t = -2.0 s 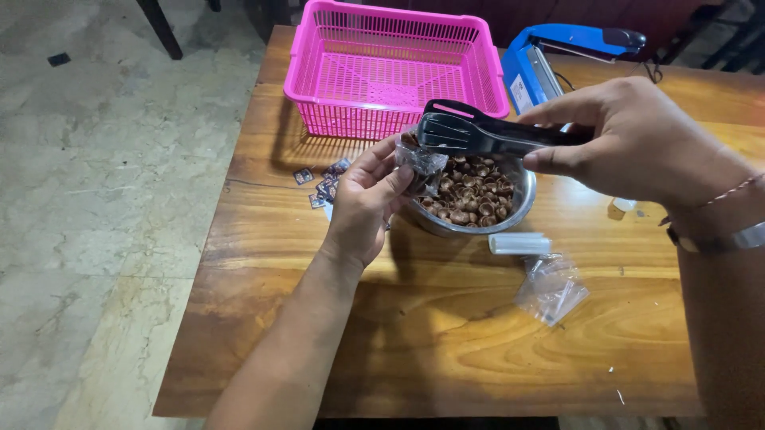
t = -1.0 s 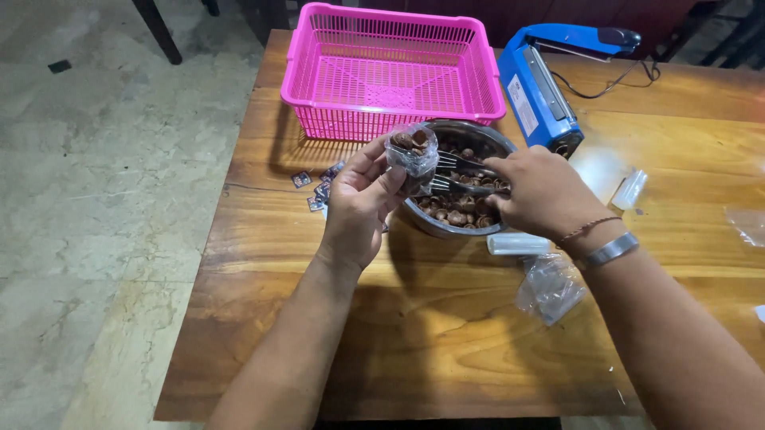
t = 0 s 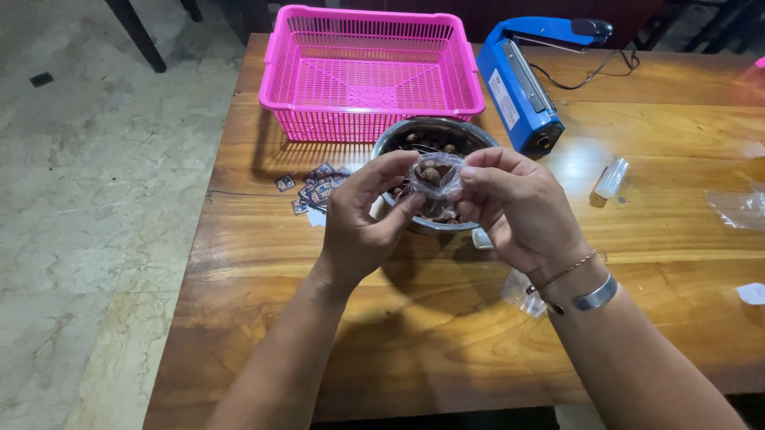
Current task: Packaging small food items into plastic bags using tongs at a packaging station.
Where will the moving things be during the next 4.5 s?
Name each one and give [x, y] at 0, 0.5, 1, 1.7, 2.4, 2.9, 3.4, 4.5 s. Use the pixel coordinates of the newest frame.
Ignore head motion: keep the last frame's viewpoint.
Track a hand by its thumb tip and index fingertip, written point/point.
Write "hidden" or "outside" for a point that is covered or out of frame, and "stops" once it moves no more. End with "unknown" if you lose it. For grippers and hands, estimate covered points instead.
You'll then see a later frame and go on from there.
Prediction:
black metal tongs: [445, 146] [445, 146] [445, 146] [445, 146] [445, 146] [445, 146] [445, 146] [451, 179]
small clear bag of chocolate cereal: [435, 185] [440, 208] [419, 235] [417, 264] [408, 266] [427, 209] [419, 201] [374, 160]
left hand: [424, 195]/[416, 153] [426, 201]/[421, 198] [409, 224]/[402, 235] [417, 242]/[423, 237] [410, 224]/[421, 240] [434, 233]/[443, 197] [435, 227]/[433, 185] [376, 174]/[380, 148]
right hand: [464, 168]/[461, 162] [460, 186]/[446, 173] [460, 193]/[451, 205] [448, 229]/[438, 251] [430, 255]/[433, 269] [444, 205]/[422, 169] [413, 181]/[410, 174] [472, 186]/[474, 187]

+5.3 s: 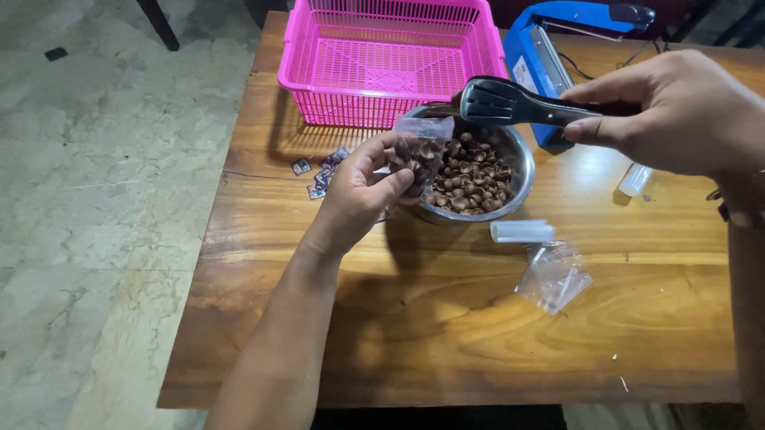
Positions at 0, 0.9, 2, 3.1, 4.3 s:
black metal tongs: [544, 110] [533, 89] [559, 91] [471, 177] [515, 106]
small clear bag of chocolate cereal: [420, 155] [426, 146] [421, 147] [404, 137] [421, 146]
left hand: [411, 173]/[415, 141] [414, 177]/[416, 134] [406, 170]/[398, 141] [395, 154]/[389, 115] [409, 169]/[406, 130]
right hand: [571, 131]/[556, 120] [559, 119]/[541, 95] [579, 122]/[568, 91] [489, 189]/[481, 167] [545, 131]/[522, 116]

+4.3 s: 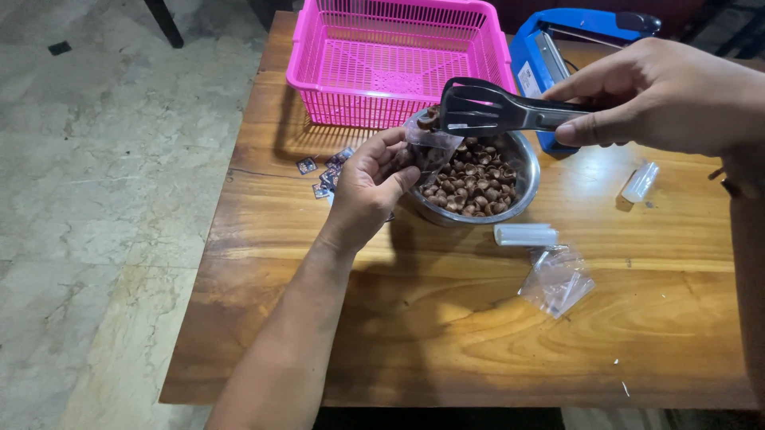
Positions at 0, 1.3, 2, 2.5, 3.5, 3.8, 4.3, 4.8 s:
black metal tongs: [526, 113] [479, 181] [527, 97] [511, 102] [522, 147] [540, 91] [516, 115] [476, 171]
small clear bag of chocolate cereal: [430, 150] [401, 137] [428, 144] [431, 146] [407, 138] [417, 143] [408, 134] [405, 135]
left hand: [418, 173]/[416, 134] [387, 148]/[376, 105] [414, 168]/[410, 117] [415, 170]/[414, 117] [397, 155]/[389, 110] [405, 162]/[398, 112] [398, 154]/[388, 106] [392, 151]/[382, 105]
right hand: [556, 139]/[532, 124] [503, 188]/[497, 172] [557, 129]/[538, 102] [541, 130]/[523, 107] [540, 164]/[534, 155] [565, 118]/[558, 87] [536, 138]/[529, 118] [497, 186]/[494, 170]

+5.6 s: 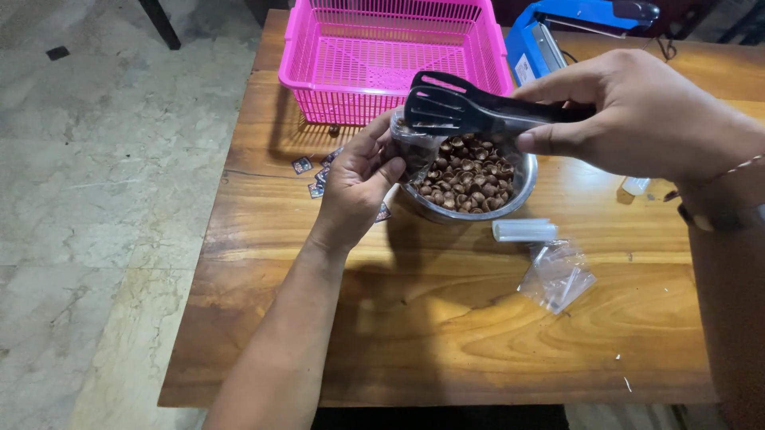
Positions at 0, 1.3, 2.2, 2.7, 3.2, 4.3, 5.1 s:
black metal tongs: [493, 113] [514, 167] stops
small clear bag of chocolate cereal: [415, 146] [476, 219] [481, 324] [452, 324] [451, 329] [477, 347] [463, 311]
left hand: [404, 164]/[398, 112] [461, 231]/[481, 175] [467, 319]/[469, 324] [337, 149]/[351, 137] [365, 127]/[372, 122] [488, 332]/[494, 335] [480, 308]/[468, 306]
right hand: [522, 142]/[504, 118] [506, 208]/[504, 201] [504, 321]/[499, 324] [483, 320]/[484, 322] [479, 330]/[478, 331] [542, 309]/[521, 333] [484, 309]/[492, 258]

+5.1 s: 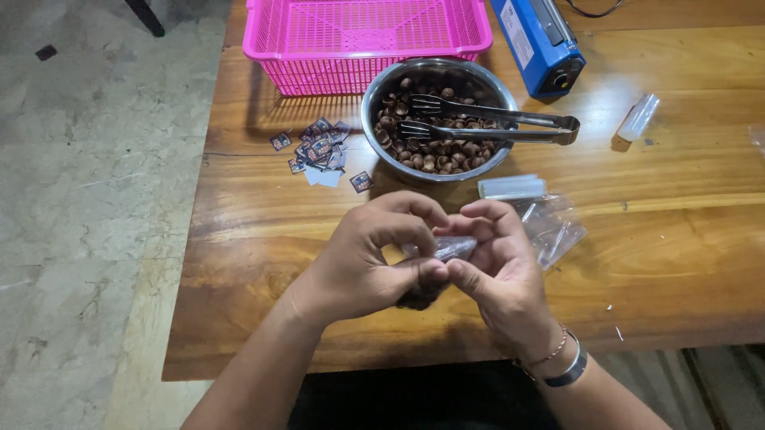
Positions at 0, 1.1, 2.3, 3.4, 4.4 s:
small clear bag of chocolate cereal: [430, 270] [430, 308] [439, 296] [420, 303] [410, 294]
left hand: [447, 265]/[433, 264] [412, 279]/[414, 280] [437, 270]/[432, 274] [448, 248]/[447, 239] [411, 257]/[413, 262]
right hand: [452, 266]/[462, 214] [412, 321]/[427, 301] [422, 319]/[435, 288] [440, 285]/[472, 267] [452, 282]/[445, 273]

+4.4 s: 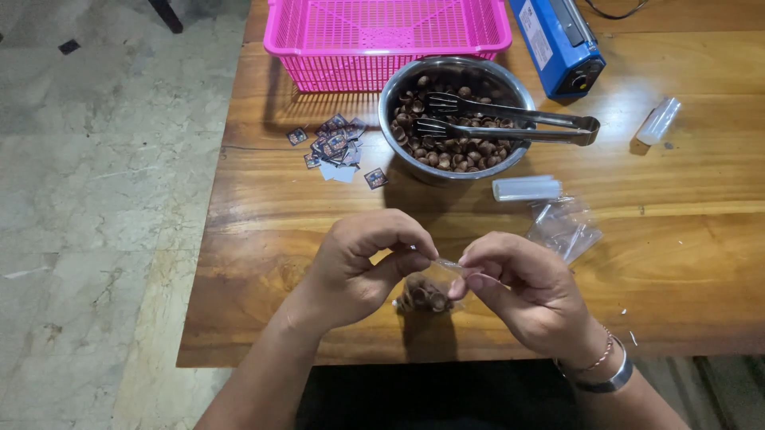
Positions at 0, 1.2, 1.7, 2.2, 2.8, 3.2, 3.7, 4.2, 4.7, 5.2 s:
small clear bag of chocolate cereal: [428, 290] [428, 323] [447, 317] [441, 319] [446, 293] [442, 293] [431, 282] [431, 283] [426, 277] [422, 289]
left hand: [429, 254]/[431, 258] [422, 305]/[423, 309] [447, 321]/[434, 282] [459, 293]/[443, 265] [434, 276]/[454, 262] [452, 254]/[454, 244] [434, 270]/[438, 256] [413, 256]/[405, 253] [420, 264]/[435, 263] [415, 261]/[428, 245]
right hand: [469, 280]/[463, 271] [461, 330]/[472, 322] [463, 296]/[476, 249] [446, 292]/[480, 266] [439, 306]/[473, 262] [422, 306]/[437, 293] [425, 310]/[433, 277] [430, 315]/[431, 283] [451, 305]/[445, 259] [482, 259]/[468, 263]

